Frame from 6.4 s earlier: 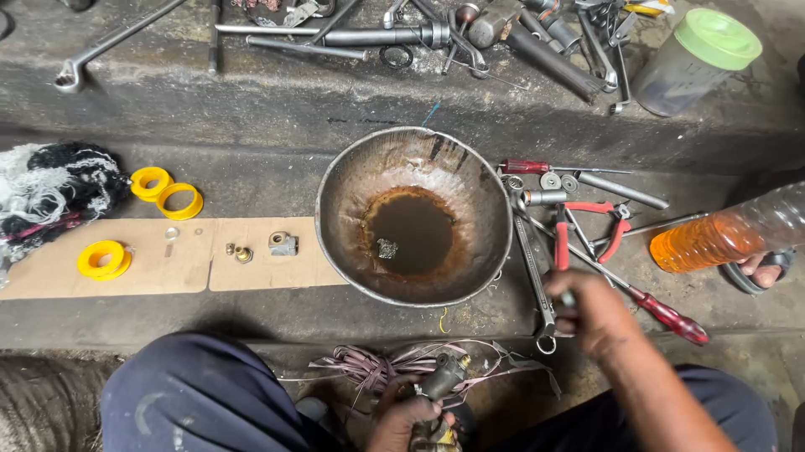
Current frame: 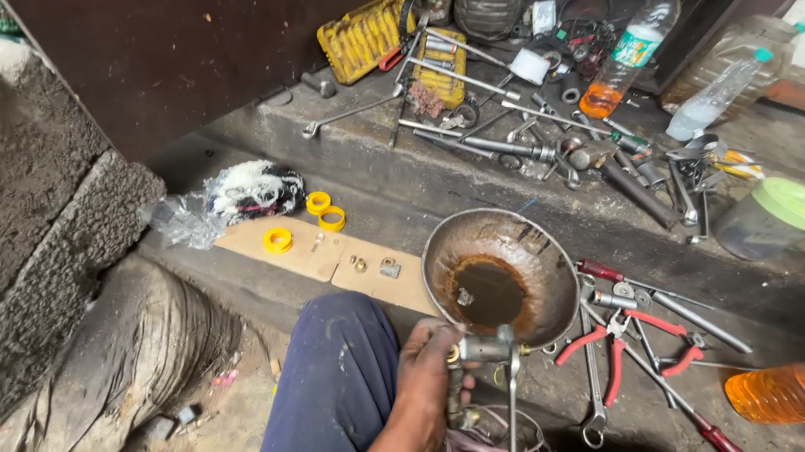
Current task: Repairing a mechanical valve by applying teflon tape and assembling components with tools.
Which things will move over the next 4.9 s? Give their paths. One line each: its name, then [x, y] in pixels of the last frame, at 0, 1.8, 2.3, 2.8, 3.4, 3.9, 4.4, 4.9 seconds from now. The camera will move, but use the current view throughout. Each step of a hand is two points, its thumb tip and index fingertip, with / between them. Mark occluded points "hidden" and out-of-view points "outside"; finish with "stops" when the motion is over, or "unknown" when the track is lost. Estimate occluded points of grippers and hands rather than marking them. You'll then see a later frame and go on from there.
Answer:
grey metal valve with brass fittings: [478, 349] [468, 349] [449, 353] [416, 385] outside [630, 443] outside outside
large steel open-end wrench: hidden [530, 416] [515, 390] [494, 331] outside outside outside outside
left hand: [451, 318]/[455, 332] [456, 322]/[446, 333] [456, 339]/[433, 333] [436, 372]/[416, 342] [601, 434]/[568, 428] [657, 409]/[594, 412] [694, 425]/[618, 397] [759, 424]/[691, 399]

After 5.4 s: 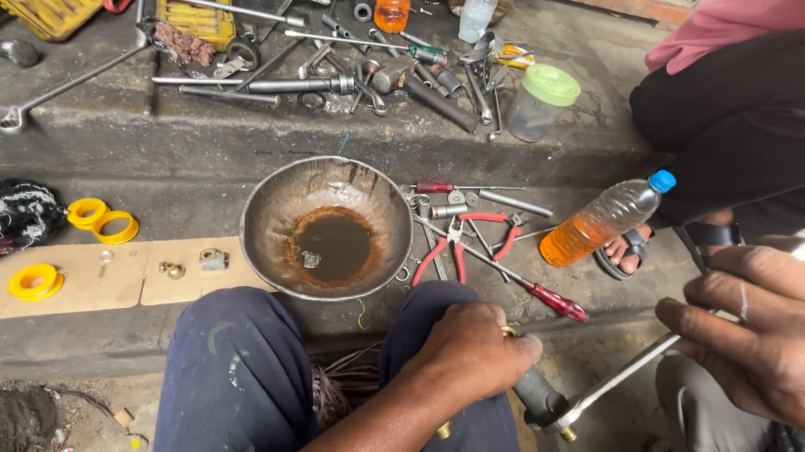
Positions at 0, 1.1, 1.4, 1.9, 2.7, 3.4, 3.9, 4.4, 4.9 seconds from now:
grey metal valve with brass fittings: [531, 387] [506, 339] [492, 334] [495, 334] [536, 347] [524, 344] [507, 342] [524, 349] [551, 370]
large steel open-end wrench: [635, 365] [604, 336] [561, 391] [615, 379] [674, 373] [641, 345] [622, 334] [661, 360] [697, 384]
left hand: [530, 345]/[494, 341] [508, 307]/[501, 323] [490, 304]/[493, 318] [504, 284]/[494, 319] [562, 297]/[515, 334] [551, 298]/[499, 342] [515, 285]/[500, 321] [533, 301]/[496, 335] [589, 315]/[521, 352]
right hand: [678, 356]/[663, 307] [629, 328]/[633, 283] [556, 380]/[553, 370] [622, 393]/[627, 390] [743, 364]/[724, 343] [672, 331]/[678, 311] [646, 322]/[648, 292] unknown

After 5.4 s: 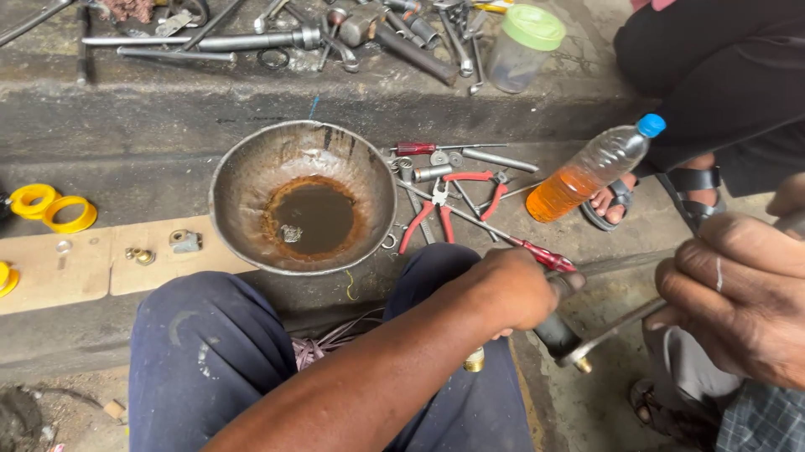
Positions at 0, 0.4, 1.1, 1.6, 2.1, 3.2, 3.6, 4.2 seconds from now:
grey metal valve with brass fittings: [548, 326] [514, 324] [530, 318] [536, 321] [541, 319] [531, 341] [527, 335] [529, 333]
large steel open-end wrench: [635, 316] [616, 281] [624, 296] [633, 312] [655, 318] [590, 387] [603, 370] [639, 324]
left hand: [585, 281]/[518, 314] [535, 268]/[496, 301] [549, 256]/[510, 300] [570, 267]/[512, 306] [573, 264]/[534, 285] [549, 265]/[506, 314] [549, 232]/[530, 287] [547, 241]/[511, 302]
right hand: [659, 317]/[666, 271] [614, 295]/[618, 260] unknown

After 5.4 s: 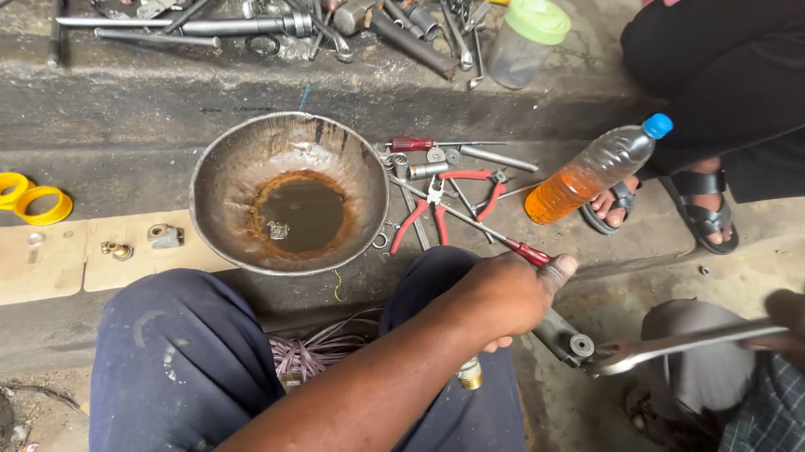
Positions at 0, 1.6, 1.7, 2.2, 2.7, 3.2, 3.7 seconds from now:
grey metal valve with brass fittings: [553, 330] [547, 318] [550, 321] [543, 308] [551, 328] [546, 333] [562, 369]
large steel open-end wrench: hidden [691, 326] [678, 318] [646, 289] [638, 334] [616, 336] [597, 391]
left hand: [573, 254]/[529, 313] [575, 246]/[527, 298] [583, 249]/[529, 299] [554, 234]/[518, 293] [574, 276]/[534, 302] [551, 295]/[539, 302] [561, 270]/[556, 342]

